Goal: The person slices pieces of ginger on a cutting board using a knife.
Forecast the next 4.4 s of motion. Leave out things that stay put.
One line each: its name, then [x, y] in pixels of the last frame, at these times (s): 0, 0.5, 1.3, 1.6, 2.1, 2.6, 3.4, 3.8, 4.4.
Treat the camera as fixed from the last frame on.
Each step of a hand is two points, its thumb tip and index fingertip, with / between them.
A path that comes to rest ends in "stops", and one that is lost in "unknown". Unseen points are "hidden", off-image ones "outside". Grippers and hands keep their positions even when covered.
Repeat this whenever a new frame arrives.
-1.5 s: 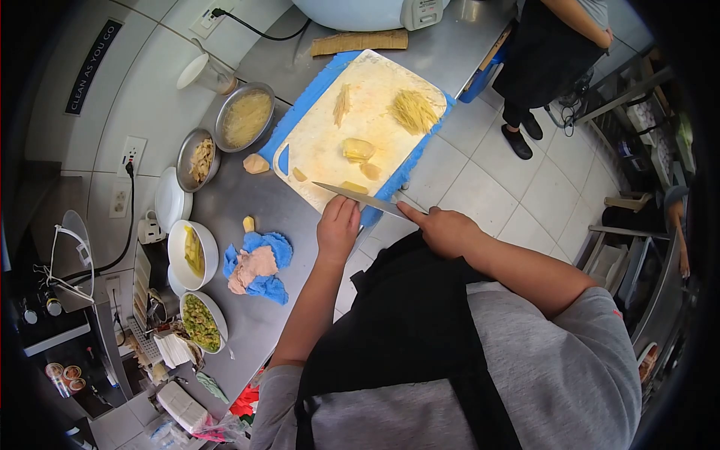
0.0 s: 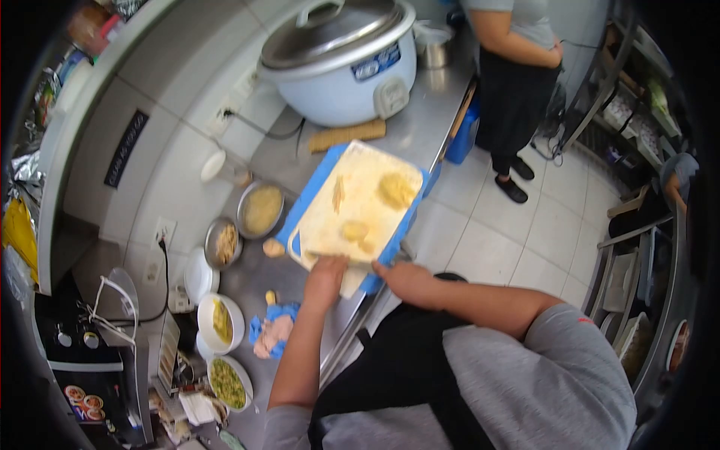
long kitchen knife with yellow handle: [360, 264] [363, 266] [368, 264] [373, 262] [388, 248] [419, 233] [386, 241] [377, 248] [454, 272]
small ginger slice: hidden hidden hidden hidden hidden [373, 248] [354, 240] [353, 234] [405, 260]
left hand: [343, 268]/[347, 259] [343, 268]/[347, 265] [348, 229]/[346, 212] [348, 232]/[346, 215] [365, 264]/[362, 257] [380, 249]/[372, 235] [340, 232]/[331, 222] [340, 223]/[341, 214] [398, 251]/[404, 248]
right hand: [390, 279]/[378, 267] [392, 280]/[377, 265] [404, 281]/[380, 262] [401, 273]/[385, 262] [421, 274]/[405, 244] [449, 257]/[431, 234] [406, 257]/[384, 243] [393, 272]/[377, 250] [456, 300]/[451, 273]

